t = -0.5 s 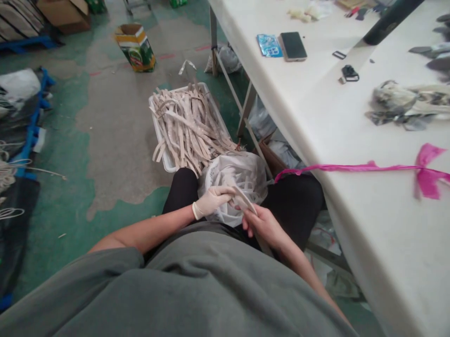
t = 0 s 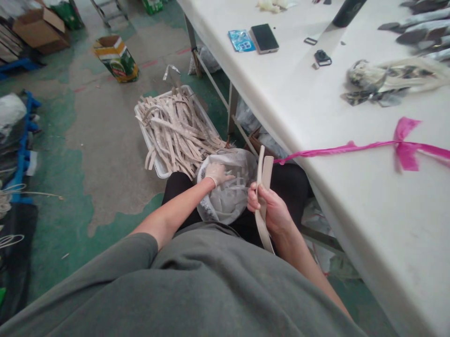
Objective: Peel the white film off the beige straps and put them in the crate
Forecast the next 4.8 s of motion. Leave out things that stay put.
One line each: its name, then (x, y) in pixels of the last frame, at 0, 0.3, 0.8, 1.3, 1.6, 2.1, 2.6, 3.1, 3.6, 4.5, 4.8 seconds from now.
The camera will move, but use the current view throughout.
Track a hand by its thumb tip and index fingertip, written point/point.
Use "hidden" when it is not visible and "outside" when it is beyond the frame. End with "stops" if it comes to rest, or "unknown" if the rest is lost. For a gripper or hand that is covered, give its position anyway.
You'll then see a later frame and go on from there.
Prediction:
beige strap: (266, 192) (264, 192) (239, 193) (229, 189) (235, 180) (244, 173) (250, 179) (220, 199) (221, 195) (221, 194) (219, 202)
beige strap: (259, 198) (257, 198) (234, 199) (226, 197) (232, 188) (248, 173) (254, 178) (235, 203) (235, 199) (237, 198) (235, 204)
white film sleeve: hidden hidden (203, 178) (197, 198) (214, 183) (214, 186) (216, 166) (206, 165) (202, 172) (199, 174) (200, 175)
left hand: (234, 177)/(224, 173) (221, 167)/(220, 170) (201, 181)/(207, 171) unknown
right hand: (257, 185)/(252, 188) (256, 185)/(249, 187) (230, 185)/(223, 188) (212, 177)/(209, 180) (218, 161)/(218, 167) (236, 152)/(234, 155) (243, 153)/(239, 157) (219, 204)/(224, 216) (221, 201)/(225, 212) (224, 202)/(229, 213) (223, 206)/(227, 220)

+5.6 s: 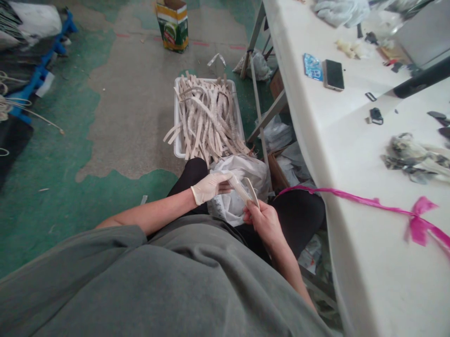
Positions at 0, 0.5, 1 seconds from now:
beige strap: (245, 196) (213, 170) (194, 182)
beige strap: (257, 202) (237, 184) (221, 193)
white film sleeve: (231, 178) (199, 148) (154, 150)
left hand: (232, 176)/(233, 178) (217, 172)/(220, 175) (197, 178)/(203, 180)
right hand: (245, 198)/(242, 210) (231, 187)/(234, 204) (213, 193)/(219, 208)

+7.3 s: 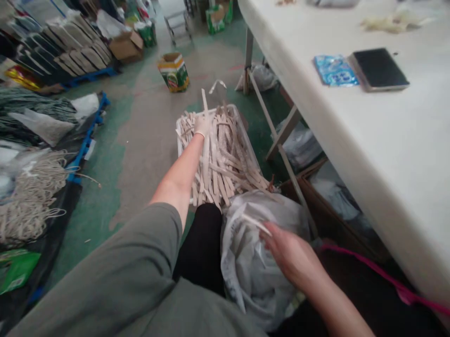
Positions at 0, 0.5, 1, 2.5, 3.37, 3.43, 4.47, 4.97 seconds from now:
beige strap: hidden (302, 207) (297, 199) (320, 239) (290, 252) (302, 244) (312, 227) (288, 252)

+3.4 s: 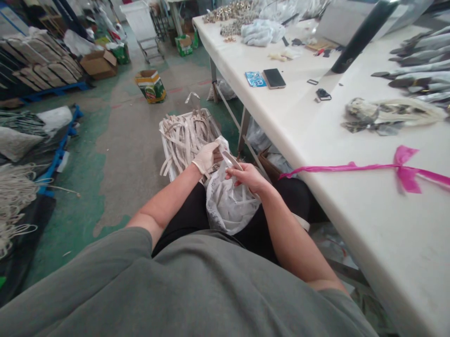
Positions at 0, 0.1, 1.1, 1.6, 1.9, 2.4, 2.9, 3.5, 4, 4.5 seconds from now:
beige strap: (237, 165) (241, 159) (249, 156) (239, 172) (233, 182) (231, 178) (229, 182) (230, 195) stops
white film sleeve: (224, 146) (225, 147) hidden hidden hidden (220, 189) (220, 194) (217, 176) (220, 180) (218, 181)
right hand: (225, 169)/(226, 172) (228, 164)/(230, 167) (239, 159)/(237, 163) unknown

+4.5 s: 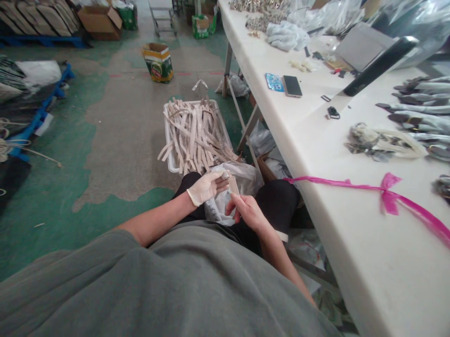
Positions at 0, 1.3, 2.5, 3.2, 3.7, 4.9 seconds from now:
beige strap: (236, 191) (230, 193) (225, 176) (196, 202) (197, 200) (204, 196)
white film sleeve: (225, 175) (222, 177) (180, 162) (139, 190) (170, 189) (185, 190)
left hand: (221, 173)/(226, 172) (227, 178)/(224, 180) (224, 174)/(224, 175) (186, 196)/(189, 194) (188, 194)/(191, 196) (199, 193)/(200, 196)
right hand: (230, 194)/(226, 212) (226, 197)/(225, 214) (236, 186)/(236, 171) (202, 205)/(209, 217) (203, 205)/(210, 217) (208, 200)/(216, 210)

